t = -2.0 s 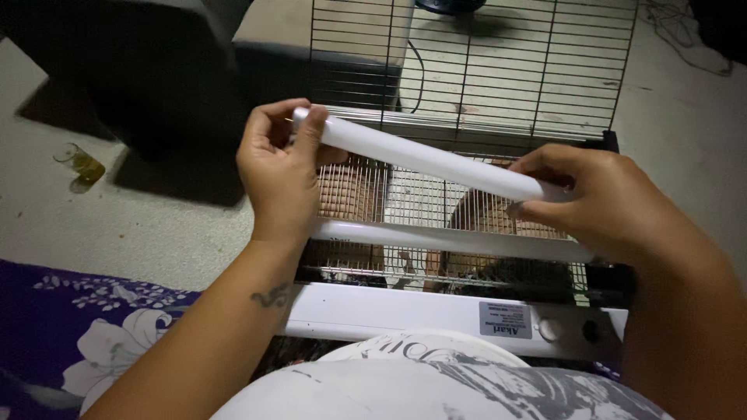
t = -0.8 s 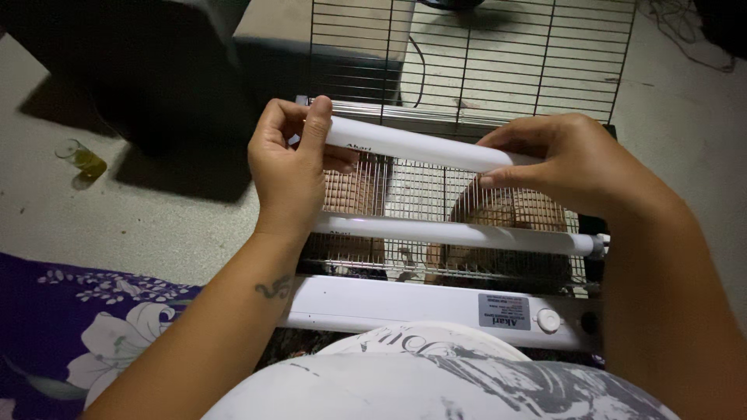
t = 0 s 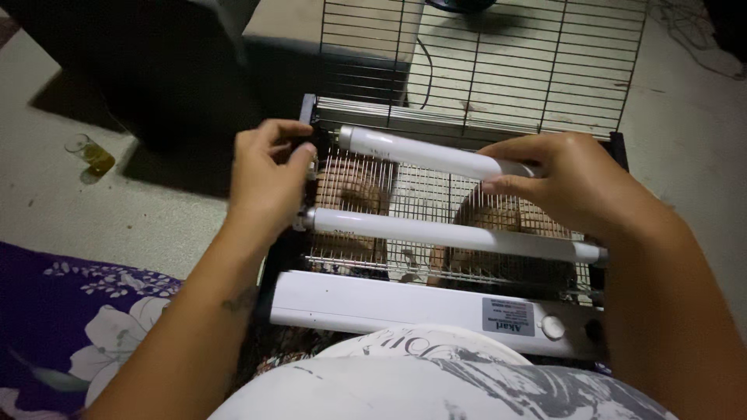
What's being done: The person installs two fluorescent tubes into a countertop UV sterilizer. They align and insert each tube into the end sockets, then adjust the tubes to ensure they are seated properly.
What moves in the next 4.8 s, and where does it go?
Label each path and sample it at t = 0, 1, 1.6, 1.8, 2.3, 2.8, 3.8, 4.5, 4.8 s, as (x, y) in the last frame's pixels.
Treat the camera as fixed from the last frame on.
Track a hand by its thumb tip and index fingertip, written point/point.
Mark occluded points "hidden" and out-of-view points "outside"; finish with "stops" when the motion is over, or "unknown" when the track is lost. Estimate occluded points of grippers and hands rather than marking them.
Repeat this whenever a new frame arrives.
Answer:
white fluorescent tube: (490, 169) (492, 179) (495, 181) (495, 183) (496, 181) (499, 181) (499, 180) (480, 183) (479, 184)
left hand: (309, 147)/(303, 128) (322, 175)/(320, 153) (323, 182)/(321, 159) (327, 178)/(326, 156) (322, 175)/(323, 160) (320, 174)/(325, 157) (323, 162)/(324, 150) (321, 182)/(322, 153) (322, 183)/(321, 155)
right hand: (483, 194)/(485, 173) (473, 201)/(474, 177) (474, 202)/(477, 179) (474, 203)/(475, 178) (474, 203)/(477, 176) (481, 202)/(483, 177) (481, 204)/(481, 178) (458, 202)/(460, 174) (459, 201)/(458, 175)

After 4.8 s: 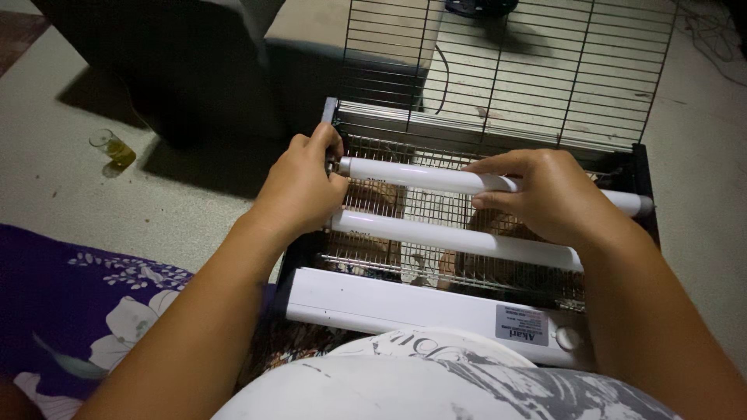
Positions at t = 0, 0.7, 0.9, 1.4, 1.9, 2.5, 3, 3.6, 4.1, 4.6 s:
white fluorescent tube: (494, 186) (492, 185) (491, 187) (487, 186) (491, 187) (492, 187) (491, 188) (488, 188) (486, 188) (478, 185)
left hand: (337, 180)/(337, 152) (337, 185)/(338, 151) (338, 184)/(338, 150) (345, 190)/(339, 149) (343, 189)/(340, 151) (340, 190)/(337, 151) (343, 191)/(338, 154) (342, 186)/(338, 152) (341, 187)/(337, 148) (373, 182)/(365, 148)
right hand: (472, 202)/(473, 176) (467, 205)/(471, 176) (469, 205)/(472, 177) (465, 206)/(467, 175) (467, 206)/(468, 177) (467, 207)/(468, 179) (468, 206)/(470, 179) (464, 207)/(468, 178) (461, 205)/(465, 177) (455, 205)/(457, 173)

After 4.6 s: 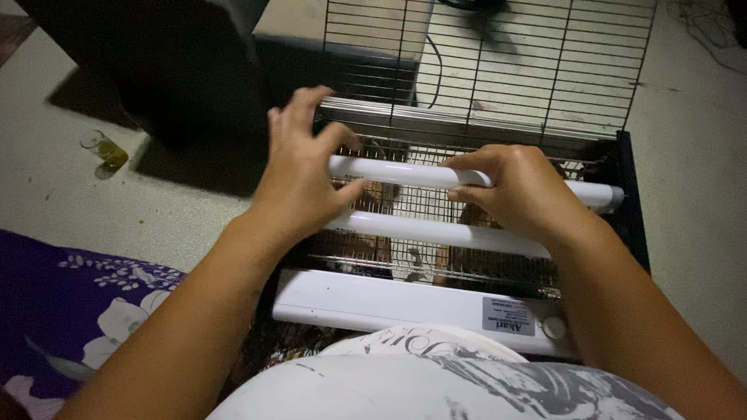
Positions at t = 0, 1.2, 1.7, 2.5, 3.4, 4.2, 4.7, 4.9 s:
left hand: (362, 179)/(352, 146) (420, 191)/(419, 160) (419, 191)/(423, 160) (414, 191)/(422, 167) stops
right hand: (445, 200)/(446, 168) (633, 209)/(652, 172) (612, 210)/(624, 186) (610, 216)/(626, 190) (612, 204)/(620, 194) (605, 215)/(618, 197) (606, 216)/(620, 190) (606, 217)/(621, 189)

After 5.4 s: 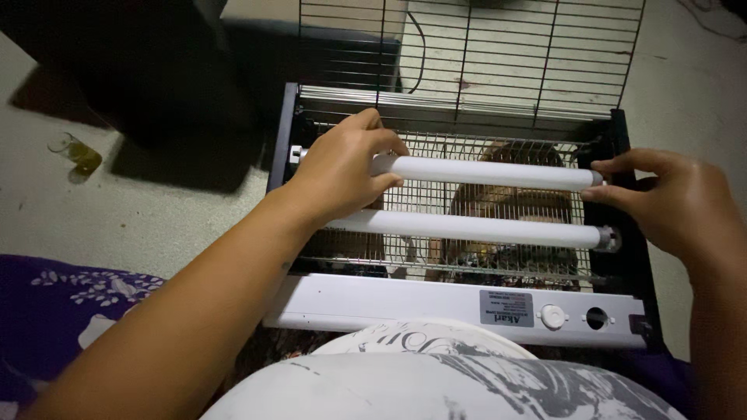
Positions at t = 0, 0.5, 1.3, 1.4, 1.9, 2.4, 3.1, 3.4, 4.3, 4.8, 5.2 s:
left hand: (401, 183)/(400, 153) (392, 187)/(391, 160) (392, 189)/(390, 164) (393, 189)/(391, 164) (394, 188)/(392, 162) (395, 188)/(395, 164) (394, 187)/(394, 161) (396, 189)/(394, 162) (403, 189)/(397, 161) stops

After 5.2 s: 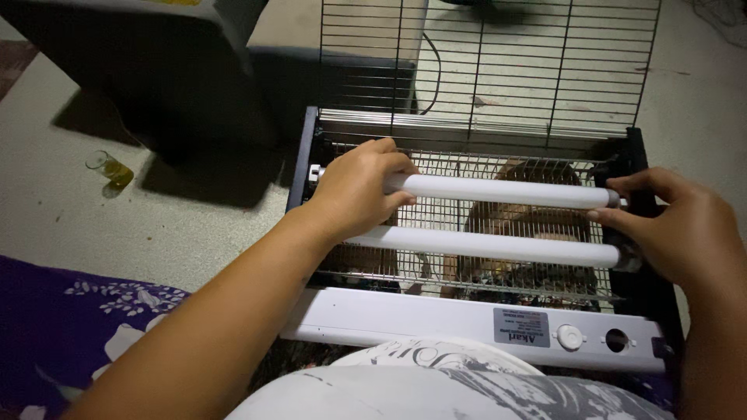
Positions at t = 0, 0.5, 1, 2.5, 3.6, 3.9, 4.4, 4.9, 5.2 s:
right hand: (593, 219)/(617, 192) (595, 218)/(617, 192) (597, 205)/(613, 178) (518, 213)/(508, 182) (510, 211)/(506, 184) (510, 215)/(510, 184) stops

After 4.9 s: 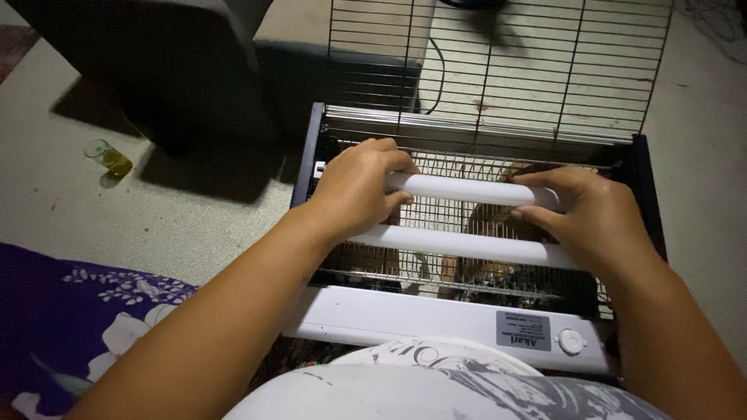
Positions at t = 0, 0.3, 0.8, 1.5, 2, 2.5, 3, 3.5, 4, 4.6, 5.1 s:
right hand: (514, 217)/(517, 186) (518, 216)/(516, 187) (523, 212)/(523, 184) (595, 221)/(600, 189) (586, 220)/(591, 188) (586, 219)/(591, 189) (585, 220)/(589, 187) (587, 218)/(591, 185) (581, 219)/(590, 185) (600, 212)/(618, 177) (594, 215)/(598, 187)

